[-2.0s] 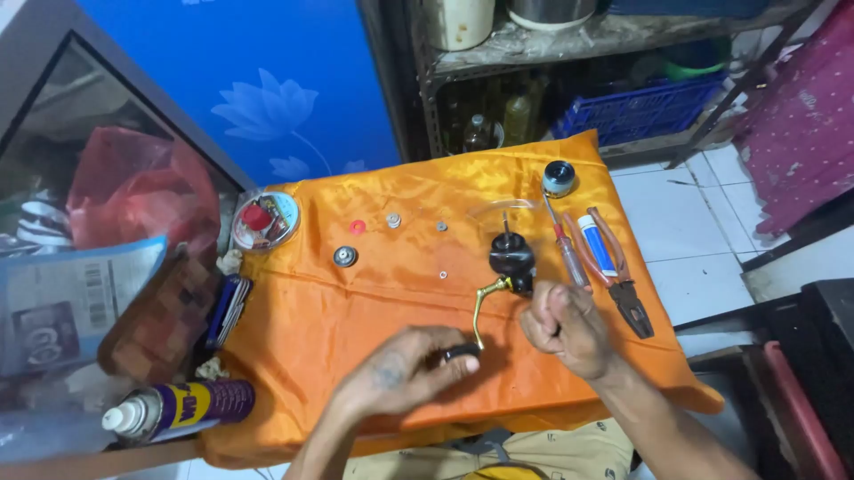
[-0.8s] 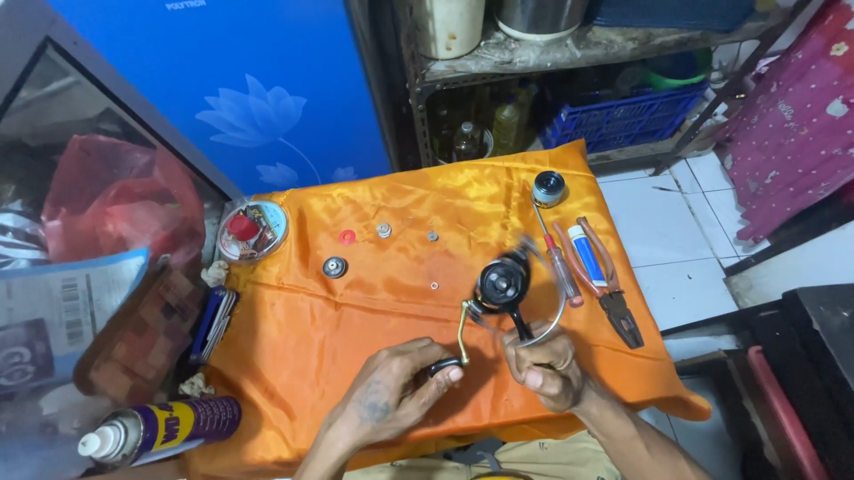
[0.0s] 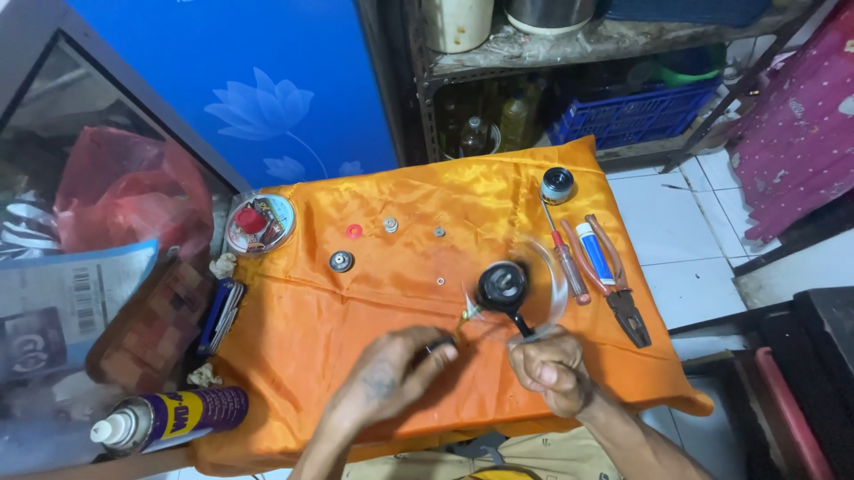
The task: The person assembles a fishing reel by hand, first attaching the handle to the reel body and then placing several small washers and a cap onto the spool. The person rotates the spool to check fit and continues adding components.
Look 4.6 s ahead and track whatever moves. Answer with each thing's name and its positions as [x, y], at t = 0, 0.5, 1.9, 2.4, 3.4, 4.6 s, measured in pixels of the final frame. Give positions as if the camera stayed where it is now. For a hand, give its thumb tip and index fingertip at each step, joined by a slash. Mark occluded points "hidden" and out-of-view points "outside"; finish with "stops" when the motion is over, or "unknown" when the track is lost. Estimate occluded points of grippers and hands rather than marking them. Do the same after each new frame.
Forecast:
black fishing reel with gold handle: [502, 288] [494, 294] [490, 304] [490, 309] [484, 323] [484, 327]
left hand: [453, 350]/[452, 351] [452, 357]/[439, 374] [451, 390]/[428, 403] [427, 376]/[429, 382] [404, 312]/[409, 308] [401, 318]/[410, 308]
right hand: [536, 368]/[547, 385] [521, 374]/[534, 388] [505, 392]/[525, 400] [503, 397]/[518, 407] [498, 419]/[514, 423] [496, 426]/[526, 422]

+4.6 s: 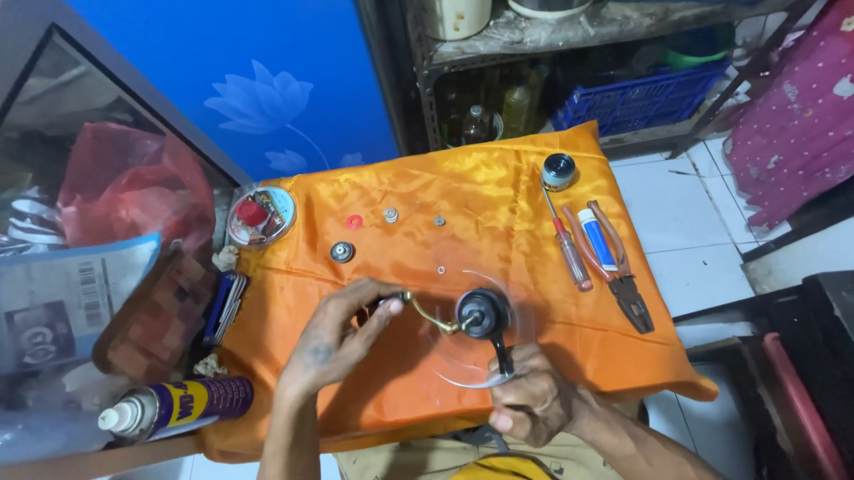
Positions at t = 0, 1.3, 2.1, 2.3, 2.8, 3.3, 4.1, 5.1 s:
black fishing reel with gold handle: [482, 315] [488, 291] [483, 271] [465, 278] [500, 267] [486, 286] [483, 293] [510, 273]
left hand: [399, 306]/[408, 297] [430, 341]/[439, 340] [424, 323]/[414, 342] [390, 283]/[391, 288] [438, 329]/[424, 340] [436, 342]/[431, 354] [405, 308]/[394, 330] [442, 341]/[421, 357]
right hand: [494, 412]/[525, 408] [508, 382]/[512, 396] [500, 345]/[509, 365] [491, 348]/[507, 369] [536, 331]/[533, 360] [518, 334]/[528, 372] [530, 350]/[535, 383] [532, 343]/[530, 374]

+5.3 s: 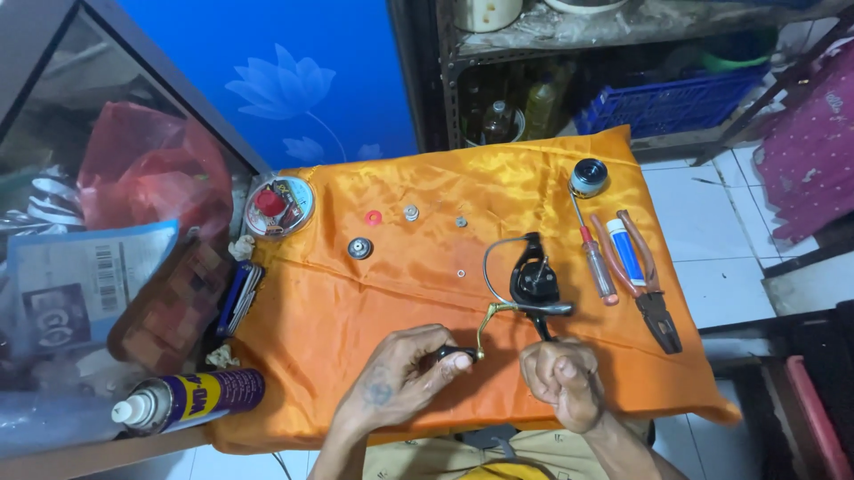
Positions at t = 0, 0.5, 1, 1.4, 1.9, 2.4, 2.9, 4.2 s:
black fishing reel with gold handle: [534, 284] [521, 300] [515, 318] [512, 316] [510, 310] [511, 307] [515, 303] [527, 308]
left hand: [467, 358]/[448, 371] [465, 368]/[446, 383] [442, 352]/[428, 372] [436, 353]/[433, 365] [427, 345]/[429, 355] [425, 329]/[427, 342] [427, 321]/[427, 336] [442, 350]/[430, 370]
right hand: [557, 361]/[554, 392] [556, 370]/[553, 402] [546, 397]/[547, 423] [534, 395]/[533, 423] [529, 411]/[504, 359] [520, 394]/[502, 359] [525, 391]/[505, 352] [561, 375]/[560, 405]

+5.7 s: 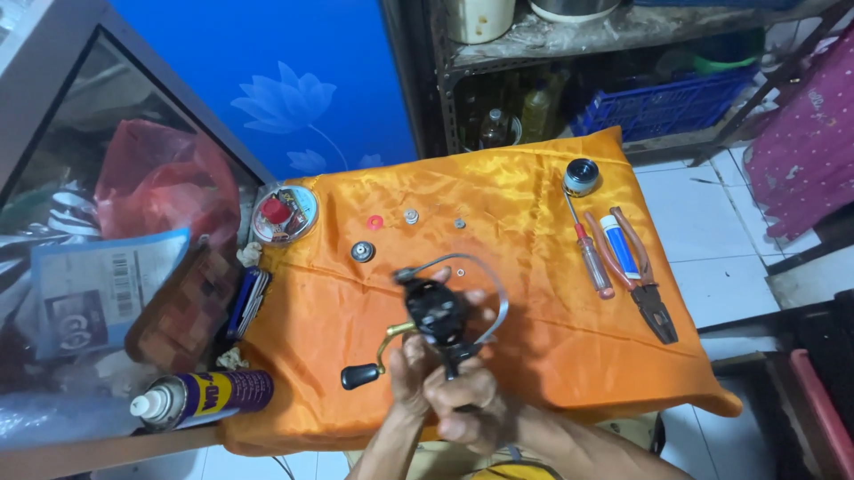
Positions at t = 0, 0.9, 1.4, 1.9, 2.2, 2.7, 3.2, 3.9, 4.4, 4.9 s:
black fishing reel with gold handle: [436, 313] [411, 249] [406, 251] [407, 245] [416, 244] [373, 239] [311, 241] [370, 251] [399, 266] [285, 251]
left hand: [391, 353]/[418, 361] [375, 223]/[420, 233] [370, 220]/[423, 237] [366, 221]/[415, 234] [400, 223]/[432, 236] [342, 225]/[392, 230] [284, 240]/[324, 233] [334, 227]/[381, 244] [371, 240]/[403, 241] [258, 251]/[297, 239]
right hand: [442, 422]/[461, 423] [406, 324]/[390, 309] [409, 322]/[396, 295] [416, 274]/[410, 249] [421, 265]/[414, 246] [443, 249]/[446, 229] [496, 188]/[497, 176] [449, 276]/[456, 267] [456, 277]/[457, 268] [459, 270]/[466, 264]

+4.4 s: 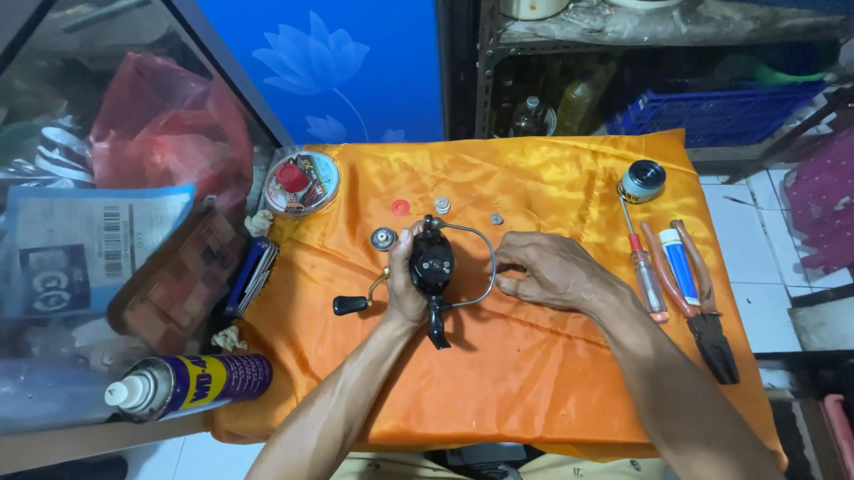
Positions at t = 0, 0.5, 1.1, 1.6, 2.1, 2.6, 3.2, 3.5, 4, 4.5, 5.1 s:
black fishing reel with gold handle: [431, 264] [304, 234] [298, 233] [325, 229] [358, 237] [326, 239] [330, 233] [339, 234] [369, 238] [419, 256] [436, 237]
left hand: [403, 231]/[438, 235] [275, 230]/[320, 221] [266, 234]/[317, 220] [306, 231]/[345, 221] [332, 213]/[376, 233] [302, 239]/[343, 233] [301, 227]/[353, 223] [308, 218]/[356, 227] [338, 206]/[374, 227] [411, 218]/[426, 242] [444, 194]/[438, 209]
right hand: [496, 285]/[496, 274] [501, 277]/[508, 271] [493, 277]/[502, 269] [520, 233]/[512, 217] [529, 228]/[522, 204] [508, 258]/[507, 245] [497, 281]/[492, 272] [496, 283]/[493, 277] [507, 261]/[497, 255] [516, 243]/[496, 219] [547, 216]/[526, 193]

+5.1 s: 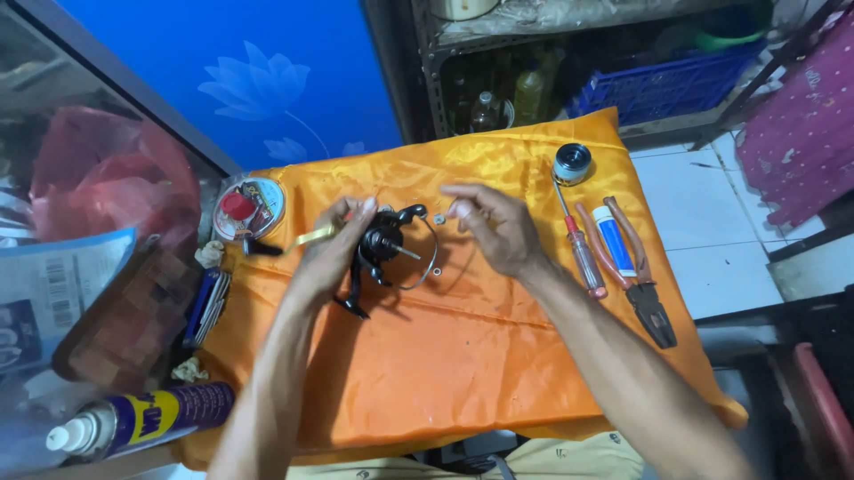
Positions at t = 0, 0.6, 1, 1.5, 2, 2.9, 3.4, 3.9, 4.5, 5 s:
black fishing reel with gold handle: [380, 241] [462, 181] [474, 192] [488, 191] [492, 190] [483, 183] stops
black and silver reel spool: [571, 163] [571, 163] [571, 163] [571, 163] [571, 163] [574, 155] [528, 152] [379, 214] [365, 223] [377, 228]
left hand: [370, 200]/[372, 214] [494, 150]/[460, 160] [507, 180]/[478, 174] [517, 157]/[478, 170] [489, 140]/[470, 152] [475, 298]/[465, 288] [427, 266]/[438, 276] [347, 200]/[392, 186] [324, 208]/[380, 209] [336, 206]/[392, 210]
right hand: [464, 208]/[443, 189] [505, 166]/[494, 160] [514, 155]/[497, 174] [541, 149]/[526, 147] [544, 148]/[537, 136] [556, 168]/[567, 122] [512, 184]/[506, 117] [355, 251]/[330, 188] [419, 192]/[388, 130] [403, 226]/[382, 188]

